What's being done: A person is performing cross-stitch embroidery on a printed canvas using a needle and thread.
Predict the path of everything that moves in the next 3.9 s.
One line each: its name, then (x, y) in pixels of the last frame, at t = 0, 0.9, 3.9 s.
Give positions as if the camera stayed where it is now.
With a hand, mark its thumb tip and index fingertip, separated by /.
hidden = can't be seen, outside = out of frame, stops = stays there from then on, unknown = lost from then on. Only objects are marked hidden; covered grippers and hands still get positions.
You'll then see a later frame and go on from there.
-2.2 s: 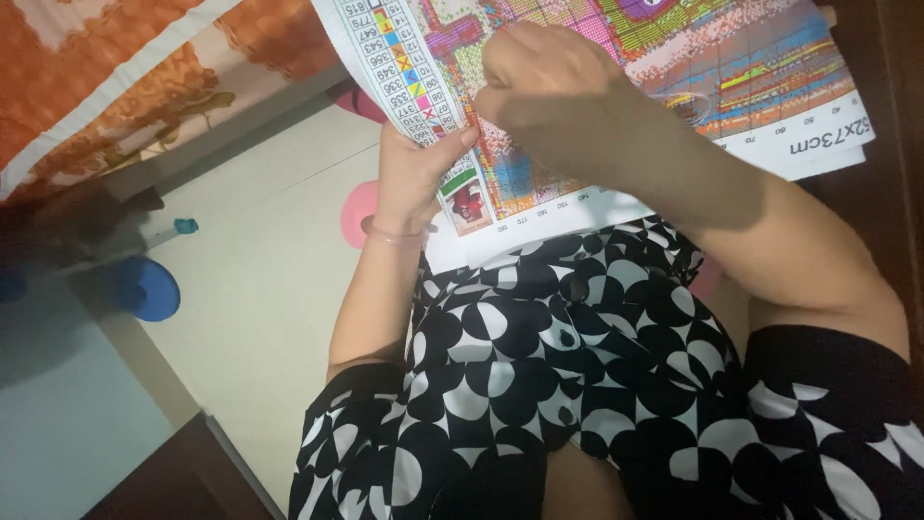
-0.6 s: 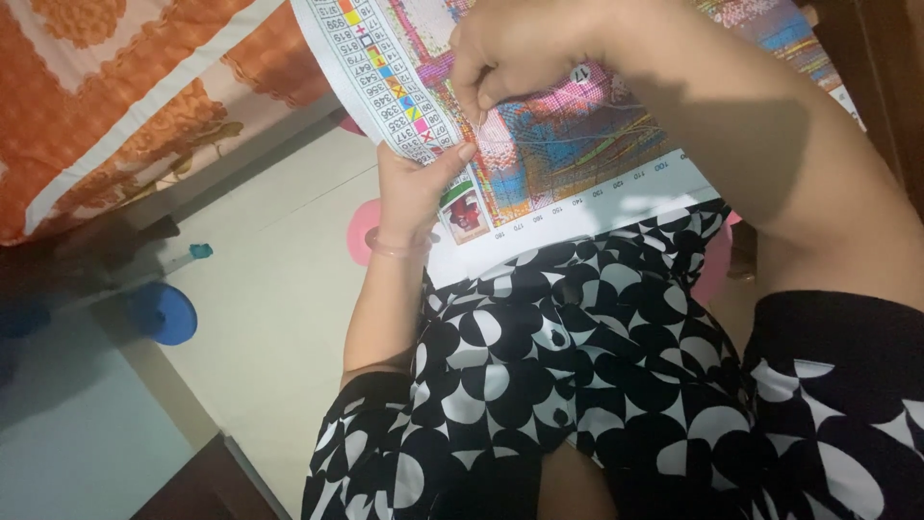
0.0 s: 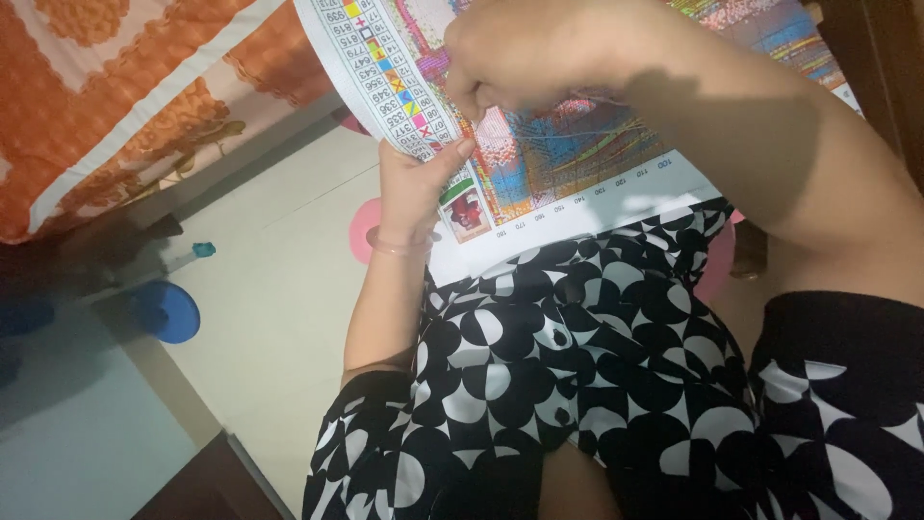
right hand: (509, 85)/(498, 123) (486, 103)/(475, 119) unknown

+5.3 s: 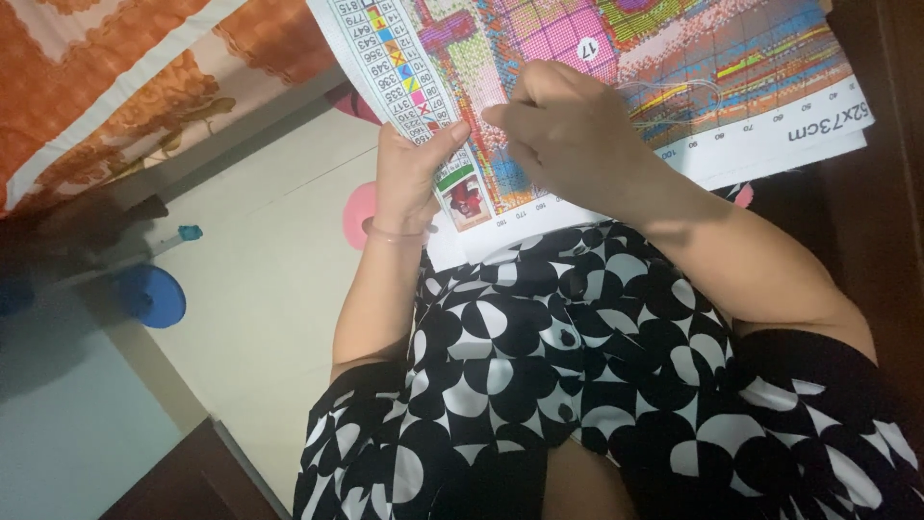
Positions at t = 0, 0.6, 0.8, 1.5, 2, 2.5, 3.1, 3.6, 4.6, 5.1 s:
needle with white thread: (485, 118) (490, 119) (492, 117) (502, 120) (502, 120) (484, 114) (504, 96) (456, 120) hidden hidden
left hand: (466, 126)/(454, 89) (469, 129)/(459, 99) (472, 124)/(457, 89) (484, 123)/(468, 84) (484, 125)/(472, 90) (479, 127)/(471, 95) (478, 120)/(463, 89) (467, 133)/(460, 108) (468, 121)/(446, 81) (468, 120)/(447, 78)
right hand: (512, 119)/(493, 120) (516, 115)/(497, 121) (511, 113)/(501, 121) (520, 114)/(506, 113) (515, 119)/(505, 116) (507, 131)/(490, 121) (532, 99)/(530, 110) (476, 124)/(470, 123) unknown

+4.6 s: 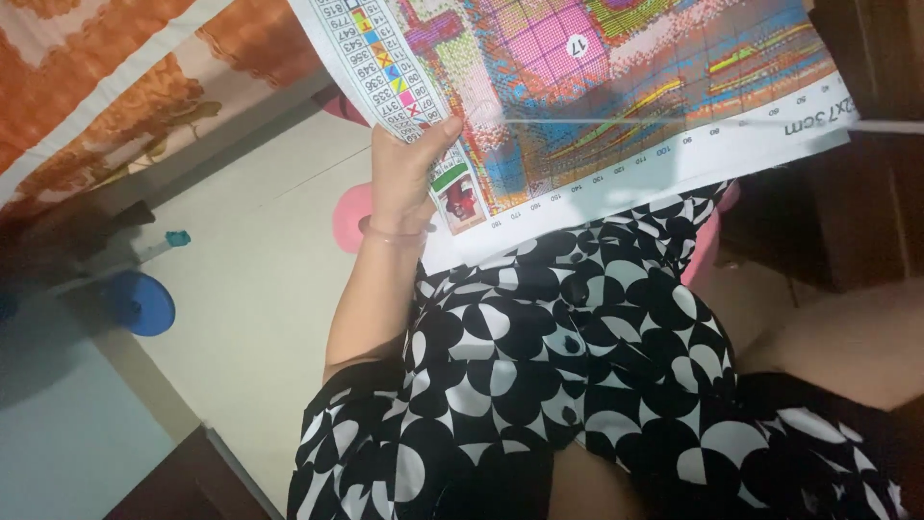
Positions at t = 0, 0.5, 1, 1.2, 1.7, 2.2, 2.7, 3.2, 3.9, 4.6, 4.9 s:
needle with white thread: hidden hidden (716, 100) (670, 102) (477, 105) (472, 107) (471, 110) (459, 105) (470, 98) stops
left hand: (460, 119)/(436, 79) (460, 118)/(437, 76) (460, 117)/(443, 79) (456, 118)/(436, 79) (456, 114)/(441, 78) (456, 116)/(438, 77) (455, 121)/(442, 86) (459, 126)/(444, 92) stops

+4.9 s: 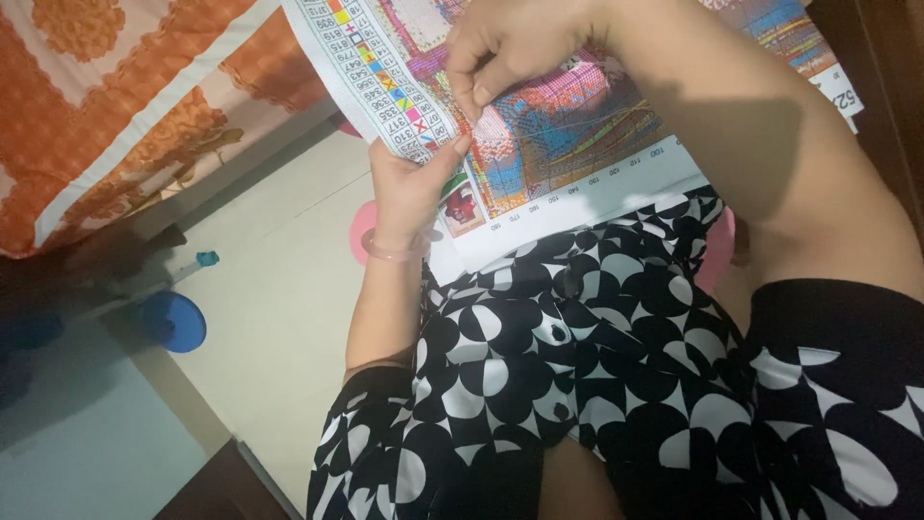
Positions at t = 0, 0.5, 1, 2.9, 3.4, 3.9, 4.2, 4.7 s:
needle with white thread: (475, 113) (463, 135) (451, 144) hidden (574, 130) (476, 135) (473, 132) (474, 149)
left hand: (466, 138)/(452, 111) (458, 138)/(443, 109) (457, 135)/(441, 114) (452, 131)/(437, 96) (457, 140)/(440, 101) (452, 140)/(439, 104) stops
right hand: (478, 106)/(472, 117) (502, 135)/(477, 131) (457, 179)/(458, 180) unknown

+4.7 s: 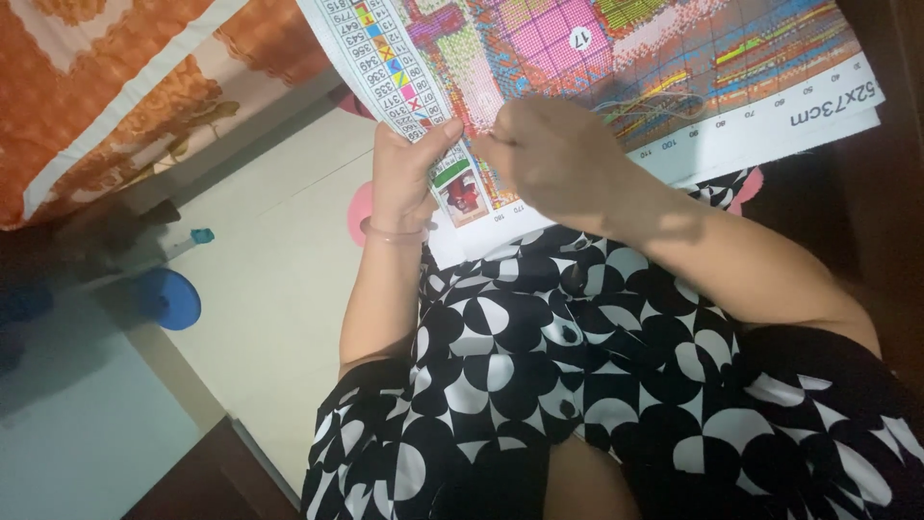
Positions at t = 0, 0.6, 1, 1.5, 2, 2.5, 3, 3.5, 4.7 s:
needle with white thread: (484, 133) (483, 115) (485, 115) (485, 111) (495, 114) stops
left hand: (461, 124)/(450, 89) (462, 124)/(451, 87) (464, 125)/(452, 86) (467, 125)/(454, 90) (475, 121)/(456, 80) stops
right hand: (501, 138)/(509, 149) (507, 116)/(521, 132) (529, 121)/(534, 137) (528, 113)/(528, 139) (511, 102)/(501, 108) stops

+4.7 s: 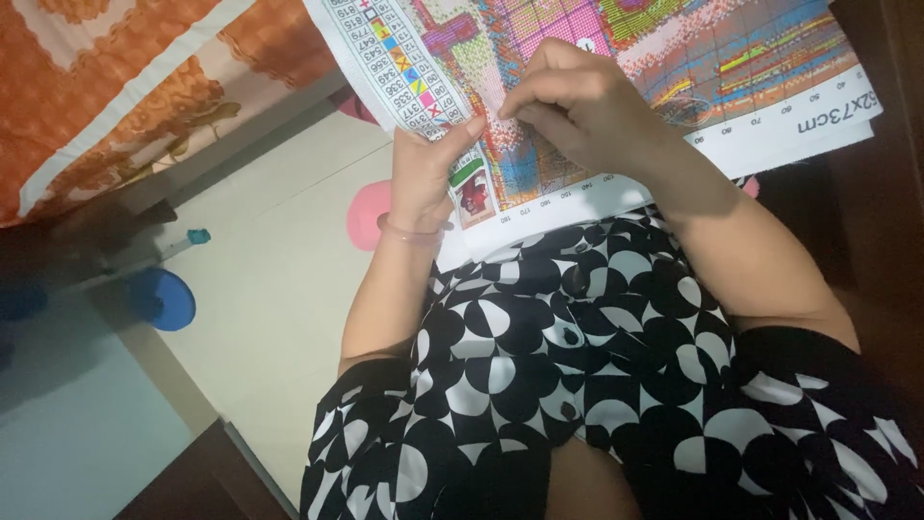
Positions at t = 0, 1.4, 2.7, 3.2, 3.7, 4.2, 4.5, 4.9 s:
needle with white thread: (500, 117) (463, 132) hidden hidden hidden (489, 116) stops
left hand: (482, 120)/(466, 82) (478, 132)/(467, 104) (476, 120)/(460, 89) stops
right hand: (516, 107)/(504, 110) (475, 143)/(496, 159) unknown

